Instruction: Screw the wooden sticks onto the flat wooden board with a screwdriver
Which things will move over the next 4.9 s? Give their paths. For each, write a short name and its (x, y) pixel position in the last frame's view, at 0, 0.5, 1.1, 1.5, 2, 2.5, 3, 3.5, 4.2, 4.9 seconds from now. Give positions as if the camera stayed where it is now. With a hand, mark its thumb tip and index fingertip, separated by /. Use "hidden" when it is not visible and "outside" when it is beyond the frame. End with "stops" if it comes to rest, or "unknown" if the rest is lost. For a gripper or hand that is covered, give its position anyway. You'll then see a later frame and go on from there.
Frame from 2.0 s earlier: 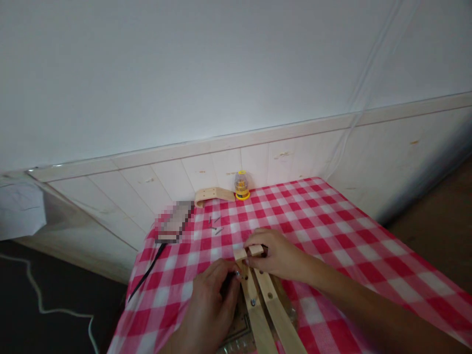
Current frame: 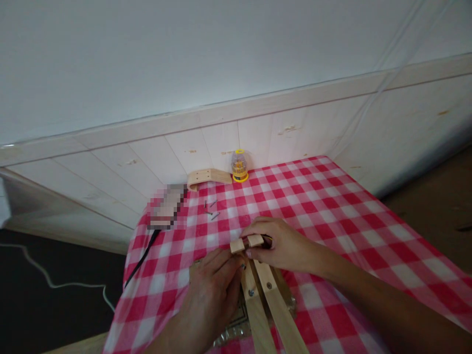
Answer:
yellow and black screwdriver: (267, 241) (268, 240) (267, 233) (267, 233) (267, 235) (271, 220) (274, 214) (274, 213) (274, 234) (268, 243)
right hand: (251, 250)/(242, 245) (252, 248)/(239, 239) (255, 244)/(241, 238) (256, 245)/(242, 237) (252, 247)/(241, 238) (267, 234)/(248, 220) (267, 206)/(260, 190) (267, 205)/(263, 189) (273, 231)/(274, 208) (263, 243)/(265, 217)

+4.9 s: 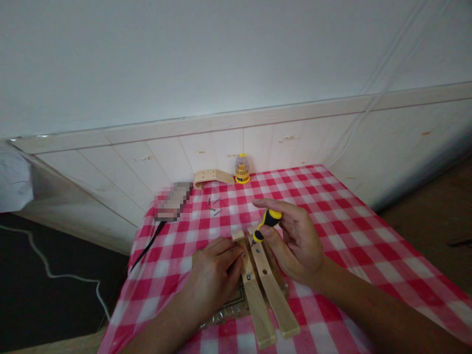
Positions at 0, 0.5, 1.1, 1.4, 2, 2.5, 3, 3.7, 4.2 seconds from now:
yellow and black screwdriver: (266, 225) (259, 221) (246, 233) (244, 235) (236, 234) stops
left hand: (241, 252)/(244, 262) (240, 253)/(246, 259) (240, 252)/(246, 255) (238, 251)/(246, 255) (239, 251)/(246, 252) (239, 250)/(245, 255) (239, 252)/(244, 256) (239, 249)/(247, 253) (240, 251)/(248, 252)
right hand: (262, 228)/(265, 203) (256, 224)/(258, 201) (243, 234)/(238, 216) (241, 234)/(235, 219) (239, 233)/(224, 219) (244, 232)/(230, 219) (244, 232)/(228, 219) (242, 232)/(230, 216) (240, 232)/(232, 217)

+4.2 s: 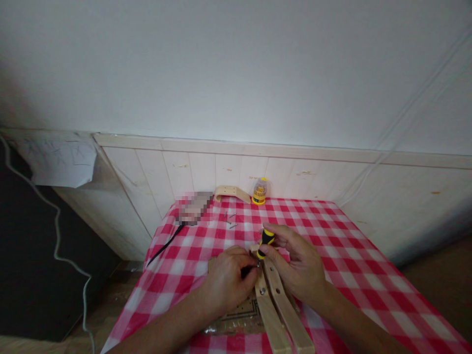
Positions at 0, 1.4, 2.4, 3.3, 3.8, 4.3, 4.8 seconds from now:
right hand: (264, 243)/(261, 226) (268, 246)/(267, 227) (273, 249)/(269, 229) (268, 252)/(265, 236) (267, 252)/(266, 234) (262, 252)/(265, 233) (270, 251)/(266, 231)

